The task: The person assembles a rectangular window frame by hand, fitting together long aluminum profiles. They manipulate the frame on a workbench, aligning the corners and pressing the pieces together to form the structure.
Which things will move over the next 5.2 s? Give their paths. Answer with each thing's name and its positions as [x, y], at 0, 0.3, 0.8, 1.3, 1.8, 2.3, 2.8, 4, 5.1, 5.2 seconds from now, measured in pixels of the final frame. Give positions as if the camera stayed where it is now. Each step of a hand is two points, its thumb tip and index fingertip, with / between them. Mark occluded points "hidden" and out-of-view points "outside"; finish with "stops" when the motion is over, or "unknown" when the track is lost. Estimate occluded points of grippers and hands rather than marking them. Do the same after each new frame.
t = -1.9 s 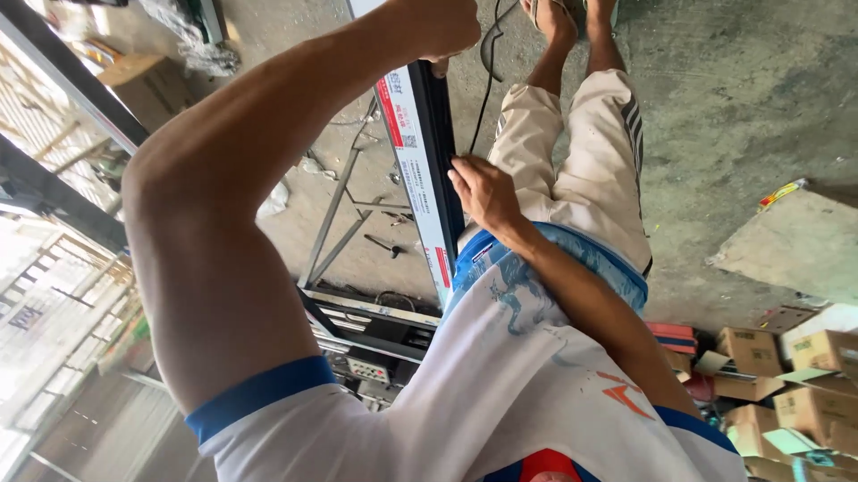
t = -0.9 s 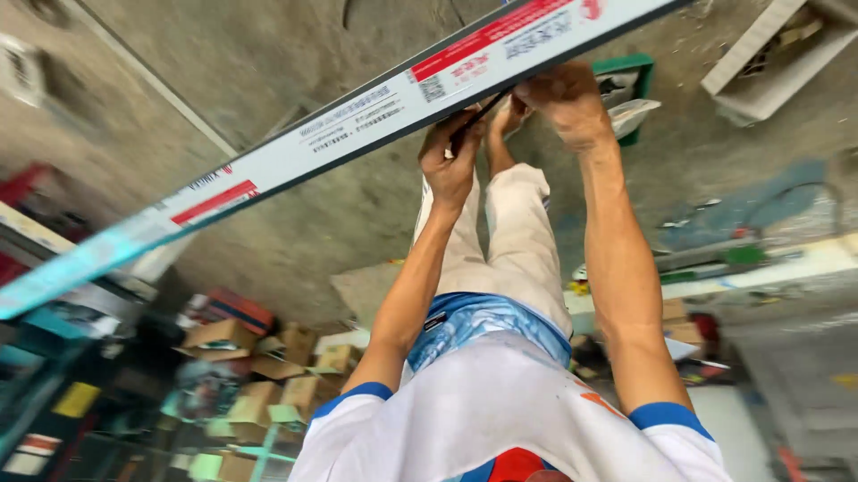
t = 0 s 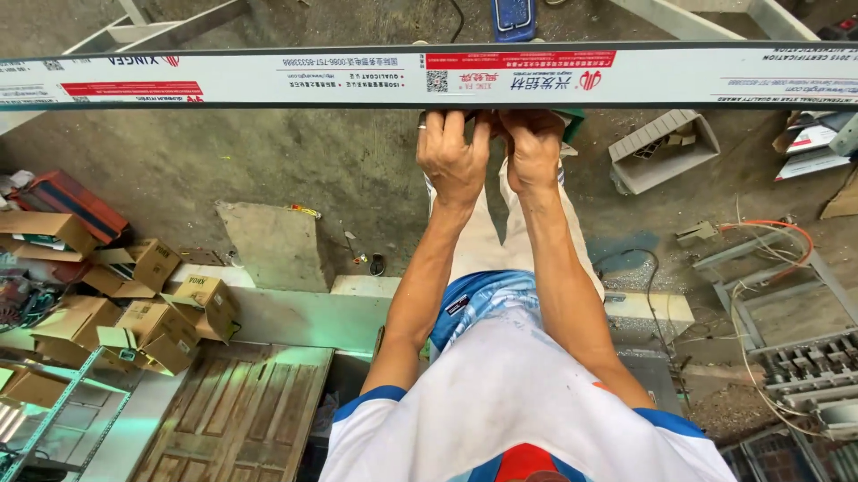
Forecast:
black rubber seal strip: [476, 116] [472, 117] [471, 111] [452, 115] [451, 116] [464, 115] [461, 117] [482, 113] [492, 113] [493, 113]
left hand: [480, 116]/[468, 123] [482, 123]/[462, 118] [493, 106]/[472, 111] [458, 117]/[449, 116] [468, 118]/[453, 117] [478, 118]/[461, 113] [477, 116]/[461, 123] [480, 122]/[478, 116] [497, 111]/[489, 111] [493, 115]/[485, 114]
right hand: [501, 102]/[500, 107] [512, 101]/[502, 108] [502, 98]/[497, 108] [491, 100]/[485, 106] [492, 103]/[490, 107] [500, 103]/[498, 105] [482, 100]/[483, 102] [517, 109]/[506, 112] [499, 92]/[507, 107] [496, 96]/[498, 104]

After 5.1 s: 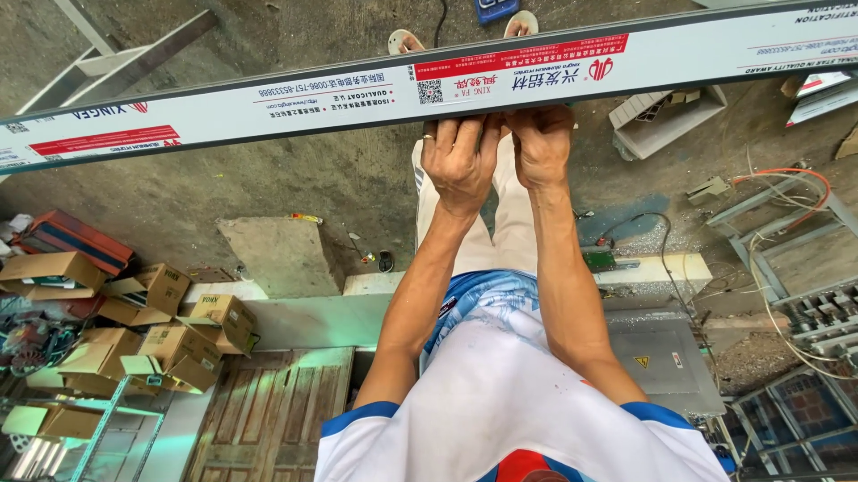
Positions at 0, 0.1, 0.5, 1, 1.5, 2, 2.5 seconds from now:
black rubber seal strip: [493, 118] [495, 119] [496, 123] [471, 123] [464, 125] [446, 120] hidden
left hand: [499, 114]/[490, 116] [494, 118]/[485, 118] [497, 121]/[490, 120] [483, 123]/[471, 124] [485, 112]/[454, 118] [468, 116]/[462, 129] [434, 143]/[424, 150]
right hand: [498, 93]/[509, 109] [496, 99]/[499, 108] [500, 102]/[498, 98] [499, 102]/[498, 91] [492, 107]/[496, 100] [482, 104]/[477, 102] [490, 99]/[487, 96]

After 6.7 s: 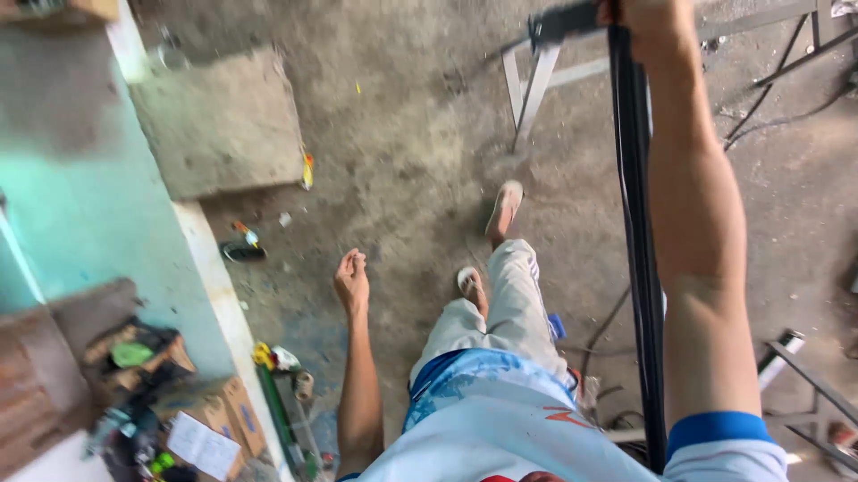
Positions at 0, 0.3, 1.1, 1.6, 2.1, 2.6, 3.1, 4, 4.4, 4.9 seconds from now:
black rubber seal strip: hidden [604, 22] outside outside outside outside outside outside outside outside
left hand: [360, 257]/[361, 254] [446, 91]/[452, 96] outside outside outside outside outside outside outside outside

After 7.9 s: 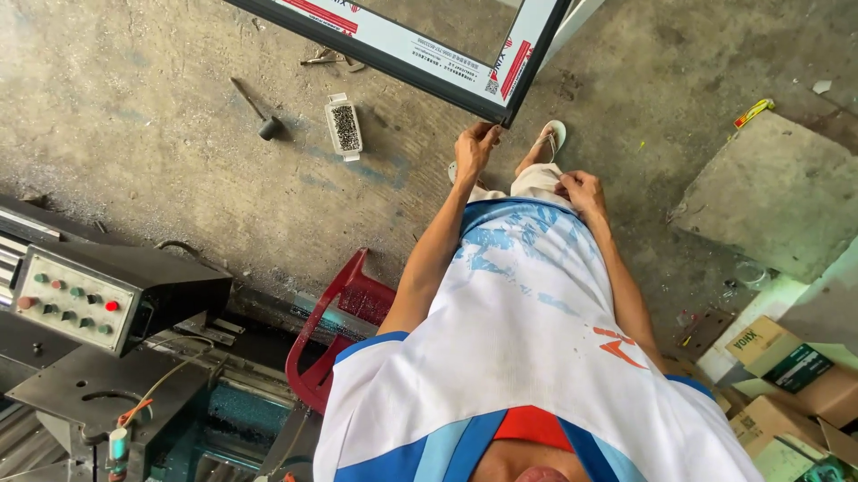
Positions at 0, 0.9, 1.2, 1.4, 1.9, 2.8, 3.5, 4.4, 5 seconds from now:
black rubber seal strip: [501, 127] [502, 131] [500, 132] [500, 133] [494, 134] [485, 120] [479, 122] outside outside
left hand: [500, 126]/[499, 128] [502, 131]/[506, 142] [500, 131]/[502, 143] [500, 131]/[503, 142] [498, 132]/[496, 145] [485, 121]/[488, 121] [478, 123]/[475, 125] [472, 136]/[481, 142] outside
right hand: [559, 175]/[558, 176] [562, 175]/[560, 176] [562, 179]/[560, 179] [561, 181]/[559, 181] [568, 192]/[567, 193] [660, 198]/[658, 201] [706, 230]/[698, 234] [646, 199]/[642, 206] [780, 75]/[768, 93]

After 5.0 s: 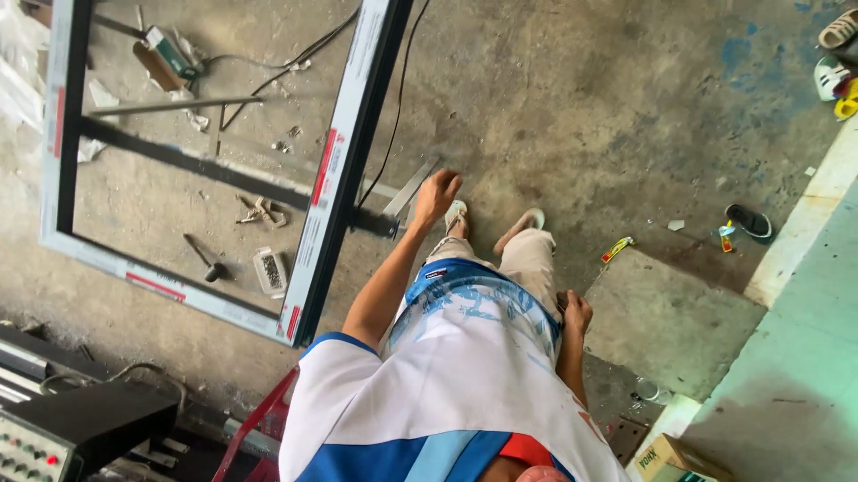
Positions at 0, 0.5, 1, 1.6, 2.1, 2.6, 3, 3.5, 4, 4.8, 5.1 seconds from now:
black rubber seal strip: [398, 114] [398, 114] [398, 114] outside outside outside outside outside outside outside outside
left hand: [461, 178]/[460, 174] outside outside outside outside outside outside outside outside outside outside
right hand: [568, 287]/[570, 293] [648, 157]/[656, 166] outside outside outside outside outside outside outside outside outside

